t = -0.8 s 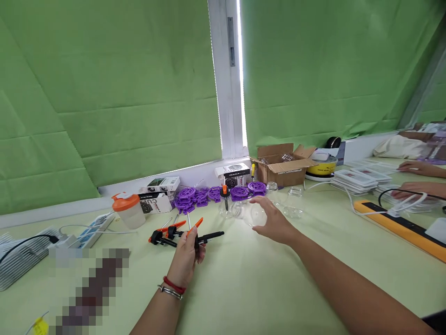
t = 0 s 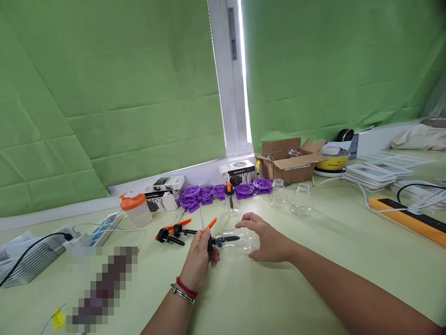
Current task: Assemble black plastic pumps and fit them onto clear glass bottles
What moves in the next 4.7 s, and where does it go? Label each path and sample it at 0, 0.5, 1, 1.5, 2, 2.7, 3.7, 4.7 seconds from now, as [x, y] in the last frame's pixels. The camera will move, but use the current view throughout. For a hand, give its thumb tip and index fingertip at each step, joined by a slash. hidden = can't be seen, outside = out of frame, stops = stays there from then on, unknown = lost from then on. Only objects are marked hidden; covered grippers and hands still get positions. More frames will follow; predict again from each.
left hand: [209, 228]/[211, 240] [213, 230]/[217, 240] [214, 229]/[220, 240] [214, 231]/[218, 244] [218, 232]/[218, 242] [215, 233]/[215, 239] [220, 240]/[211, 240] [217, 236]/[211, 240]
right hand: [254, 254]/[237, 229] [255, 251]/[237, 230] [254, 252]/[236, 231] [255, 250]/[236, 234] [254, 255]/[236, 234] [252, 230]/[241, 211] [251, 229]/[241, 223] [249, 228]/[239, 224]

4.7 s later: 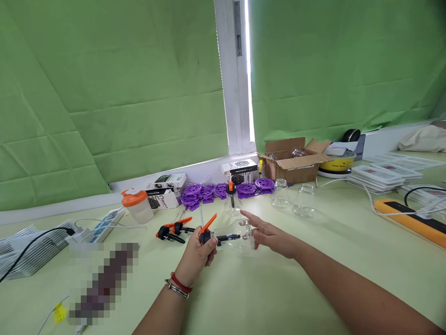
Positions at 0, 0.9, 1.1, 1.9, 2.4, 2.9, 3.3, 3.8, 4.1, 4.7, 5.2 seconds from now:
black pump with orange lever: [208, 237] [209, 242] [207, 242] [206, 243] [211, 241] [229, 222] [256, 186] stops
black pump with orange lever: [180, 228] [180, 228] [180, 228] [180, 228] [180, 228] [180, 228] [180, 228] [181, 229] [193, 230] [201, 234] [209, 237]
clear glass bottle: [238, 236] [237, 241] [232, 236] [234, 239] [234, 237] [245, 228] [257, 204] stops
clear glass bottle: [304, 202] [304, 202] [304, 202] [304, 202] [304, 202] [304, 202] [304, 202] [304, 202] [306, 199] [292, 195] [250, 230]
left hand: [218, 236]/[211, 239] [208, 227]/[210, 241] [204, 225]/[210, 241] [203, 225]/[209, 242] [207, 225]/[209, 241] [214, 232]/[212, 229] [185, 227]/[177, 224] [182, 232]/[182, 222] [192, 234]/[194, 225] [204, 240]/[204, 227] [218, 243]/[216, 228]
right hand: [251, 228]/[240, 224] [250, 227]/[239, 227] [247, 246]/[240, 216] [248, 257]/[239, 220] [244, 250]/[237, 219] [241, 239]/[239, 213] [250, 207]/[257, 194] [253, 205]/[260, 189] [289, 200]/[314, 181] [289, 207]/[296, 187] [271, 238]/[250, 215]

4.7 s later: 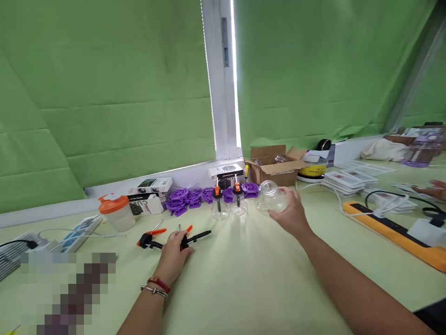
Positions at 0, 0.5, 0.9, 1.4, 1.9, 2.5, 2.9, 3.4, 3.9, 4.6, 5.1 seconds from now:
black pump with orange lever: [185, 241] [193, 244] [201, 244] stops
clear glass bottle: [273, 198] [234, 234] [230, 242] [231, 243] [229, 240] [228, 240] [232, 244] [232, 242] [236, 248] [227, 249] [227, 248]
left hand: [188, 247]/[189, 233] [202, 249]/[200, 234] [210, 253]/[207, 237] [211, 255]/[206, 240] [211, 254]/[205, 238] [213, 255]/[205, 239] [214, 256]/[207, 238] [213, 255]/[206, 238] [215, 260]/[209, 241] [212, 256]/[207, 239] [211, 255]/[209, 236]
right hand: [271, 210]/[276, 191] [254, 241]/[234, 219] [241, 254]/[228, 227] [240, 258]/[232, 224] [242, 236]/[233, 221] [242, 246]/[232, 220] [243, 220]/[233, 240] [241, 223]/[232, 238] [240, 228]/[231, 238] [234, 264]/[222, 237] [231, 261]/[221, 234]

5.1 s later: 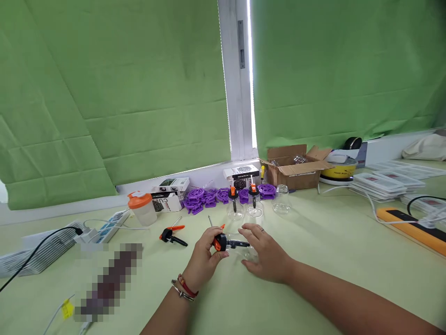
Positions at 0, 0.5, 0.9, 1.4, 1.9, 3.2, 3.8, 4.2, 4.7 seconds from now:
black pump with orange lever: [221, 242] [209, 208] [211, 202] [214, 195] stops
black pump with orange lever: [169, 234] [168, 234] [172, 235] [177, 243] hidden [209, 239] [216, 244] [217, 246] [218, 248]
clear glass bottle: [244, 247] [213, 224] [214, 219] [216, 211] stops
clear glass bottle: [282, 200] [282, 200] [282, 200] [282, 200] [282, 199] [248, 236] [246, 241] stops
left hand: [229, 252]/[226, 234] [171, 225]/[166, 218] [172, 234]/[174, 231] [178, 235]/[175, 235] unknown
right hand: [248, 260]/[238, 233] [209, 228]/[216, 215] unknown

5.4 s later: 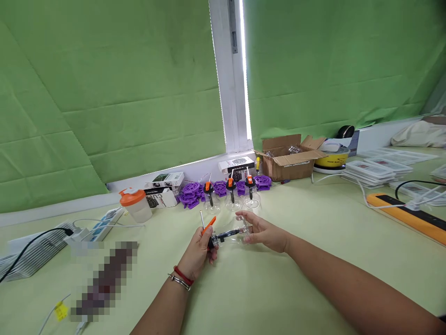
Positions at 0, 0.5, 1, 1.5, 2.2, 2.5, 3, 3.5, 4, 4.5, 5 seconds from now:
right hand: [246, 240]/[237, 215] [245, 218]/[238, 223] [245, 216]/[240, 228] [245, 215]/[245, 237] [245, 230]/[237, 217] [244, 219]/[238, 227] [246, 227]/[237, 218] [247, 236]/[238, 214] [245, 234]/[237, 213] [242, 228]/[237, 221] [242, 225]/[240, 227]

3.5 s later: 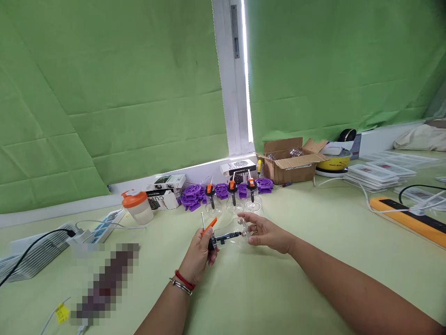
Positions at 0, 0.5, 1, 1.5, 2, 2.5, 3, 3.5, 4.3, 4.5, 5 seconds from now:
black pump with orange lever: [212, 242] [211, 241] [212, 243] [213, 243] [212, 243] [225, 231] [273, 184] stops
clear glass bottle: [238, 234] [237, 232] [239, 235] [240, 237] [239, 236] [246, 230] [275, 201] stops
left hand: [211, 227]/[213, 236] [211, 227]/[212, 236] [213, 227]/[214, 235] [215, 228]/[215, 237] [214, 228]/[213, 236] [211, 227]/[213, 228] [192, 229]/[184, 225] [195, 237]/[188, 227] [203, 237]/[195, 228] [204, 237]/[195, 227] [206, 228]/[194, 213]
right hand: [249, 240]/[239, 217] [247, 237]/[239, 216] [244, 232]/[239, 224] [243, 228]/[241, 230] [243, 227]/[241, 230] [243, 239]/[235, 219] [269, 201]/[273, 189] [267, 201]/[283, 186] unknown

